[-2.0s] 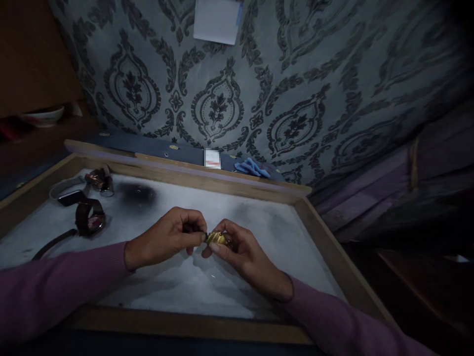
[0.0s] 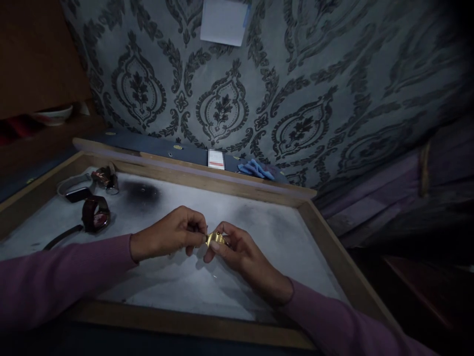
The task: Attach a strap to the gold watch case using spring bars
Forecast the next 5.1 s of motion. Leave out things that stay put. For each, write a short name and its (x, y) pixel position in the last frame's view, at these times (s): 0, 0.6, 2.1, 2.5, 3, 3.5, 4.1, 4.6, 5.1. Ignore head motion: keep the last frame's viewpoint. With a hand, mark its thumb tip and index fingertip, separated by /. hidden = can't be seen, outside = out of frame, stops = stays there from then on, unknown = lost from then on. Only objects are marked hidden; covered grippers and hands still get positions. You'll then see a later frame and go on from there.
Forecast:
gold watch case: (216, 239) (218, 237) (223, 233) (221, 231) (224, 233) (228, 241) (232, 243) stops
left hand: (209, 241)/(205, 244) (209, 239)/(205, 241) (210, 233)/(208, 234) (212, 234)/(207, 234) (213, 232)/(208, 232) (214, 238)/(209, 238) (217, 239)/(213, 242) (217, 241)/(213, 240) (213, 236)/(209, 236)
right hand: (209, 238)/(214, 245) (209, 237)/(214, 244) (216, 237)/(216, 239) (217, 230)/(216, 235) (215, 234)/(219, 239) (208, 240)/(211, 240) (211, 238)/(214, 245) (212, 238)/(214, 248) (212, 241)/(212, 244)

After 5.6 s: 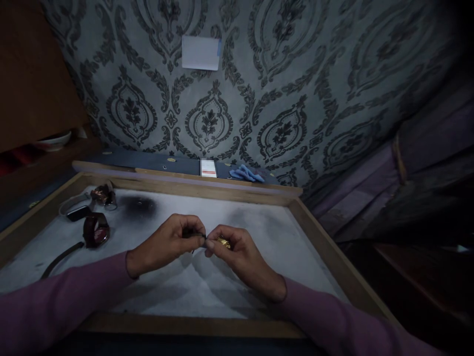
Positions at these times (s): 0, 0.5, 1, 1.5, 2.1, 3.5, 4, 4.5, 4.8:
gold watch case: (222, 243) (220, 246) (219, 239) (213, 243) (210, 248) stops
dark watch strap piece: (193, 235) (192, 237) (188, 234) (192, 240) (191, 238) (186, 248) stops
left hand: (208, 242)/(204, 245) (203, 241)/(201, 243) (204, 241)/(200, 243) (204, 246)/(201, 246) (205, 245)/(201, 247) (198, 254)/(194, 255) (197, 256)/(193, 256) (198, 255)/(195, 255) (200, 252)/(196, 253)
right hand: (202, 241)/(207, 250) (204, 239)/(206, 247) (215, 237)/(217, 231) (214, 241)/(211, 237) (210, 243)/(210, 243) (203, 243)/(206, 243) (202, 246)/(202, 246) stops

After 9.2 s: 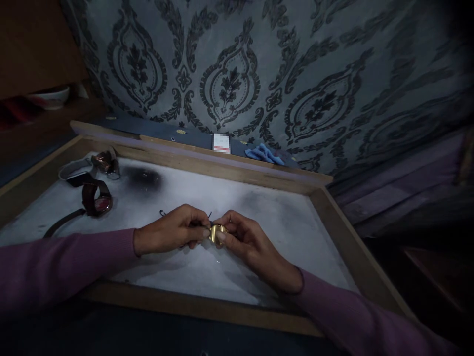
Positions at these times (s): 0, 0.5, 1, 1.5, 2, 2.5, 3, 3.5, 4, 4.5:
gold watch case: (218, 233) (219, 235) (220, 236) (219, 238) (218, 241) (218, 243) (220, 243) (221, 244) (220, 240) (225, 226)
dark watch strap piece: (198, 228) (198, 229) (198, 229) (197, 230) (198, 232) (202, 234) (204, 234) (204, 235) (203, 223) (204, 215)
left hand: (213, 235)/(208, 241) (214, 235)/(208, 243) (215, 234)/(209, 244) (214, 238)/(208, 246) (214, 241)/(208, 248) (213, 241)/(209, 248) (214, 242)/(210, 250) (213, 243)/(208, 249) (217, 231)/(211, 238) (224, 219)/(217, 228)
right hand: (215, 231)/(217, 235) (214, 232)/(217, 237) (217, 233)/(220, 236) (214, 238)/(219, 239) (215, 241)/(218, 240) (217, 241)/(219, 245) (219, 243)/(219, 247) (220, 246)/(225, 250) (220, 238)/(224, 245) (228, 228)/(232, 232)

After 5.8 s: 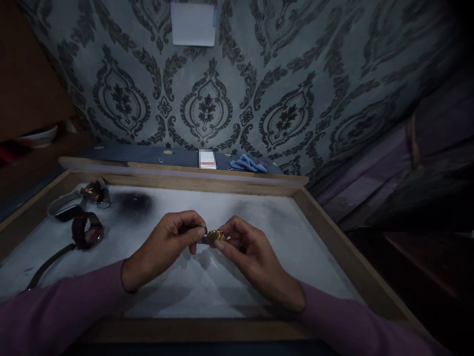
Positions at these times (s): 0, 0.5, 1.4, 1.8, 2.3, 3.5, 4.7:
left hand: (209, 230)/(206, 238) (210, 231)/(207, 239) (204, 233)/(205, 245) (205, 234)/(204, 246) (206, 234)/(206, 245) (207, 241)/(206, 249) (213, 239)/(211, 248)

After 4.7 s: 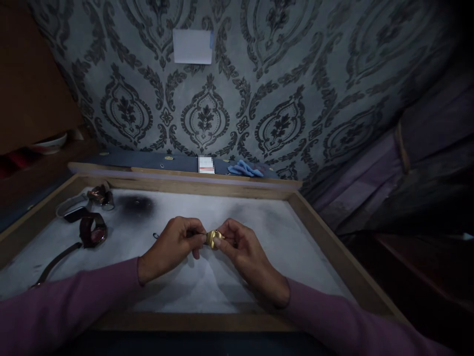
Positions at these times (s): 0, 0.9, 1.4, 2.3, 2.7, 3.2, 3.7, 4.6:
gold watch case: (214, 238) (215, 235) (216, 236) (216, 235) (215, 236) (211, 239) (208, 241) (204, 258)
dark watch strap piece: (194, 235) (196, 234) (196, 234) (196, 235) (195, 237) (190, 243) (189, 243) (192, 247)
left hand: (210, 238)/(208, 245) (213, 235)/(207, 237) (213, 236)/(210, 237) (214, 237)/(209, 237) (214, 236)/(207, 236) (215, 241)/(204, 238) (210, 243)/(201, 240) (206, 257)/(201, 253)
right hand: (208, 236)/(218, 241) (211, 233)/(218, 238) (212, 233)/(219, 238) (212, 233)/(216, 237) (213, 233)/(217, 238) (206, 237)/(216, 241) (201, 243)/(208, 243) (200, 266)/(207, 261)

